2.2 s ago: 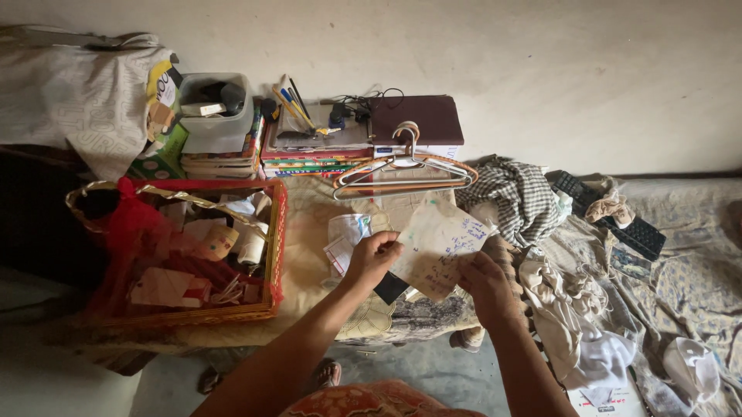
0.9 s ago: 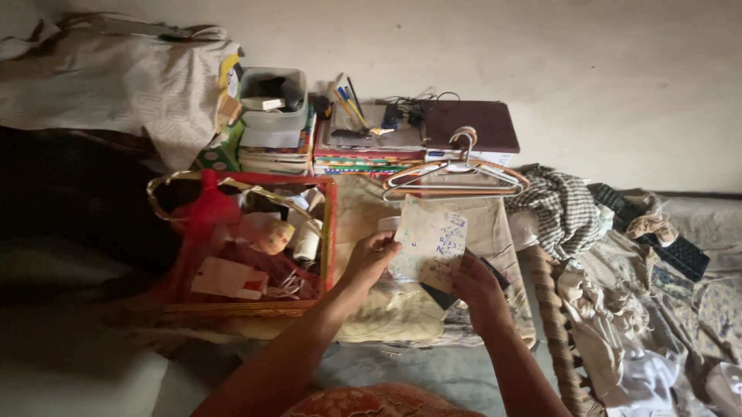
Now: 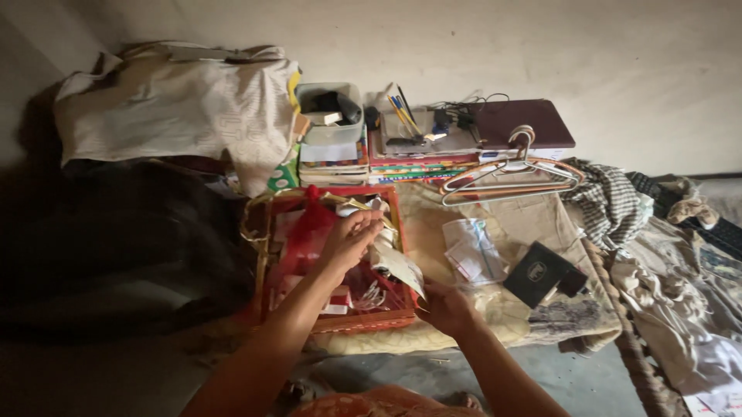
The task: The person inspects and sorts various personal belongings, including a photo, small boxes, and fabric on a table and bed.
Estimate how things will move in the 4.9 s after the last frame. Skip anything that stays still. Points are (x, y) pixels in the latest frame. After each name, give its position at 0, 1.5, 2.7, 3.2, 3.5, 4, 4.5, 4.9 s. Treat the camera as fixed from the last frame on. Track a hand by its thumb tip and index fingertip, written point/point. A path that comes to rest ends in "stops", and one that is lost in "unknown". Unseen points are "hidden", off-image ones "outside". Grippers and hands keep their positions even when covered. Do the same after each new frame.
white paper card with blue handwriting: (395, 264) (372, 218) (370, 213) (370, 208) hidden hidden hidden hidden
left hand: (379, 225)/(382, 218) (372, 244)/(378, 239) (369, 243)/(375, 236) (382, 241)/(387, 236) (422, 241)/(426, 235) (514, 253)/(516, 249) (559, 268)/(560, 263) (546, 280)/(546, 253)
right hand: (429, 285)/(415, 277) (388, 254)/(388, 244) (360, 262)/(357, 252) (388, 262)/(383, 244) (450, 271)/(447, 254) (545, 284)/(542, 269) (620, 311)/(614, 294) (637, 318)/(632, 300)

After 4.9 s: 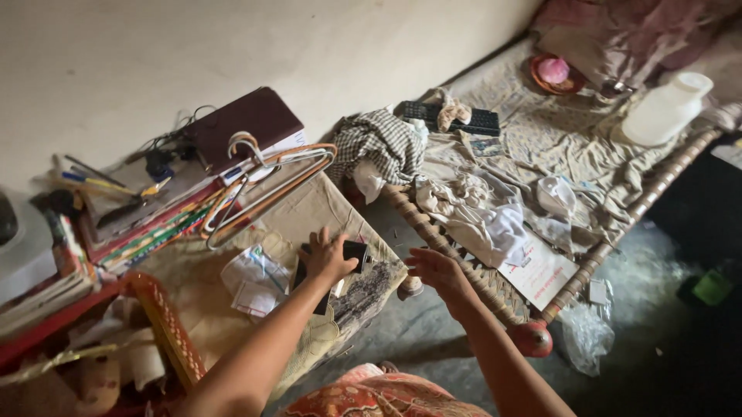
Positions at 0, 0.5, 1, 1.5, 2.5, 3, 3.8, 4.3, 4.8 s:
black Bata cardboard strip with beige back: (313, 284) (312, 288) (330, 272) (343, 267) (345, 280) (360, 279) (341, 278) (324, 291) (320, 295)
left hand: (354, 263)/(344, 236) (348, 258)/(340, 236) (358, 235)/(354, 223) (350, 229)/(365, 240) (322, 224)/(355, 244) (336, 243)/(341, 239) (321, 234)/(331, 229) (307, 243)/(296, 245) (307, 249)/(293, 249)
right hand: (417, 270)/(413, 250) (418, 283)/(418, 261) (417, 303)/(419, 281) (403, 299)/(414, 272) (449, 285)/(451, 276) (456, 294)/(456, 287) (441, 298)/(441, 286) (440, 299)/(444, 297) (448, 304)/(445, 302)

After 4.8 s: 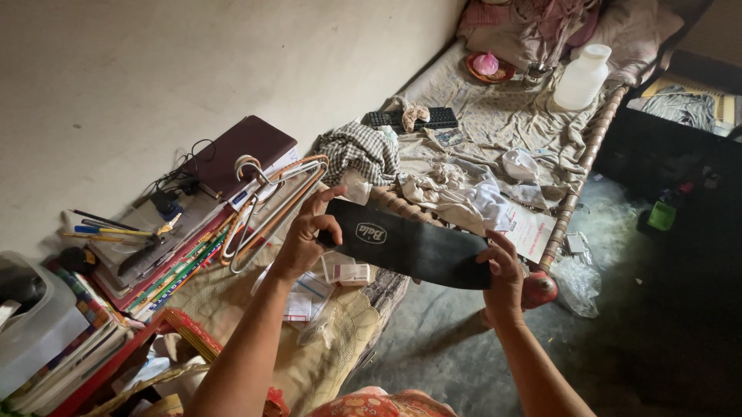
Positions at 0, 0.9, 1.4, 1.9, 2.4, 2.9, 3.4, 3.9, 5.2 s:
black Bata cardboard strip with beige back: (407, 246) (374, 230) (436, 270) (439, 251) (417, 249) (412, 244) (396, 240) (405, 239) (456, 232)
left hand: (347, 242)/(338, 243) (373, 218)/(370, 204) (440, 252)/(437, 239) (431, 258)/(430, 242) (368, 233)/(373, 233) (350, 240)/(356, 243) (328, 225)/(330, 213) (335, 226)/(337, 214) (451, 228)/(445, 214)
right hand: (481, 265)/(480, 261) (471, 269)/(470, 257) (456, 250)/(437, 240) (457, 248)/(448, 228) (456, 245)/(437, 223) (472, 241)/(455, 224) (473, 249)/(460, 236) (481, 245)/(464, 235) (500, 236)/(463, 234)

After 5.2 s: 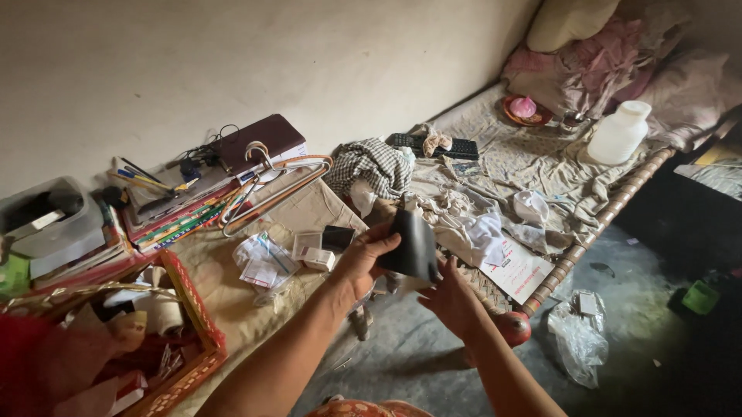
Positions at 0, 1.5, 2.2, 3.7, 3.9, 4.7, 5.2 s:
black Bata cardboard strip with beige back: (410, 246) (337, 311) (258, 293) (137, 292) (147, 282) (141, 293) (141, 293)
left hand: (397, 237)/(400, 225) (344, 283)/(343, 273) (230, 271)/(230, 266) (89, 292)/(96, 284) (88, 291)/(96, 284) (143, 279)/(148, 271) (211, 270)/(216, 263)
right hand: (453, 259)/(427, 253) (349, 301)/(350, 290) (281, 317)/(279, 312) (167, 302)/(165, 297) (185, 301)/(184, 303) (238, 287)/(236, 278) (302, 274)/(301, 264)

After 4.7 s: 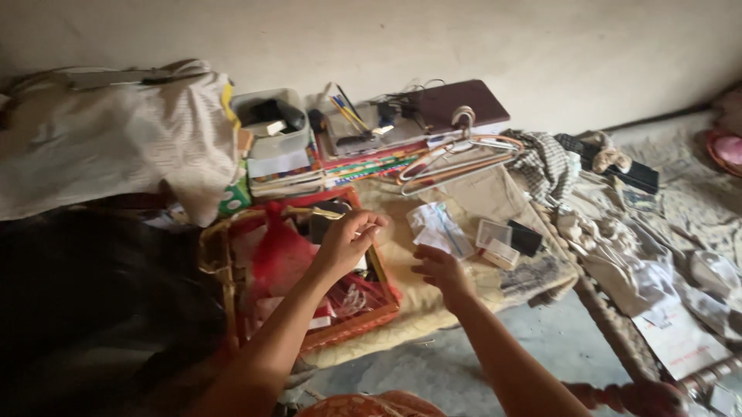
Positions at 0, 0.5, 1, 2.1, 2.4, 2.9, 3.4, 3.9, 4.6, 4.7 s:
small white and red medicine box: (501, 255) (501, 255) (501, 255) (501, 255) (501, 255) (501, 255) (501, 255) (518, 266) (551, 268) (573, 268)
left hand: (376, 229)/(380, 223) (442, 245)/(446, 239) (510, 251)/(511, 246) (500, 226)/(500, 225) (495, 245)/(496, 243) (486, 263)/(486, 262) (481, 250)/(477, 250) (497, 278)/(507, 260) (537, 267)/(525, 260) (556, 267)/(546, 259)
right hand: (425, 260)/(419, 249) (507, 278)/(500, 264) (578, 291)/(567, 278) (596, 289)/(586, 278) (589, 288)/(580, 278) (589, 295)/(582, 286) (594, 301)/(586, 293) (599, 306)/(591, 297) (614, 315)/(602, 304) (613, 316)/(600, 304)

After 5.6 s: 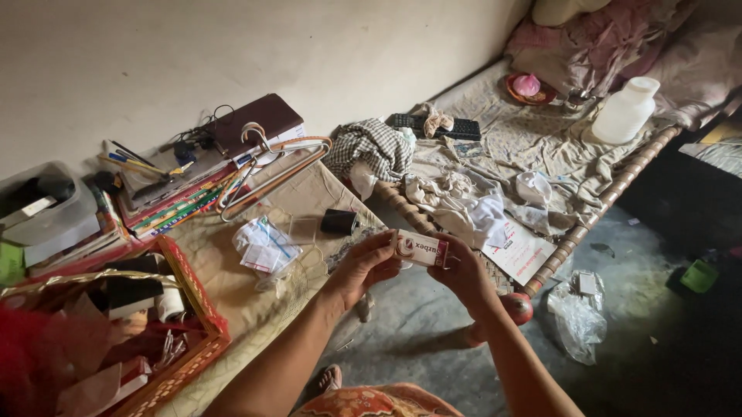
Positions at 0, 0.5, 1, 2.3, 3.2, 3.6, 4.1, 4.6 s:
left hand: (389, 246)/(398, 234) (391, 250)/(397, 238) (389, 248)/(395, 237) (391, 250)/(391, 243) (401, 260)/(397, 247) (400, 261)/(397, 247) (409, 263)/(402, 241) (418, 261)/(418, 237)
right hand: (430, 270)/(435, 235) (434, 264)/(440, 230) (435, 264)/(438, 230) (444, 251)/(438, 235) (454, 242)/(437, 234) (453, 243)/(437, 234) (456, 245)/(439, 240) (449, 251)/(428, 252)

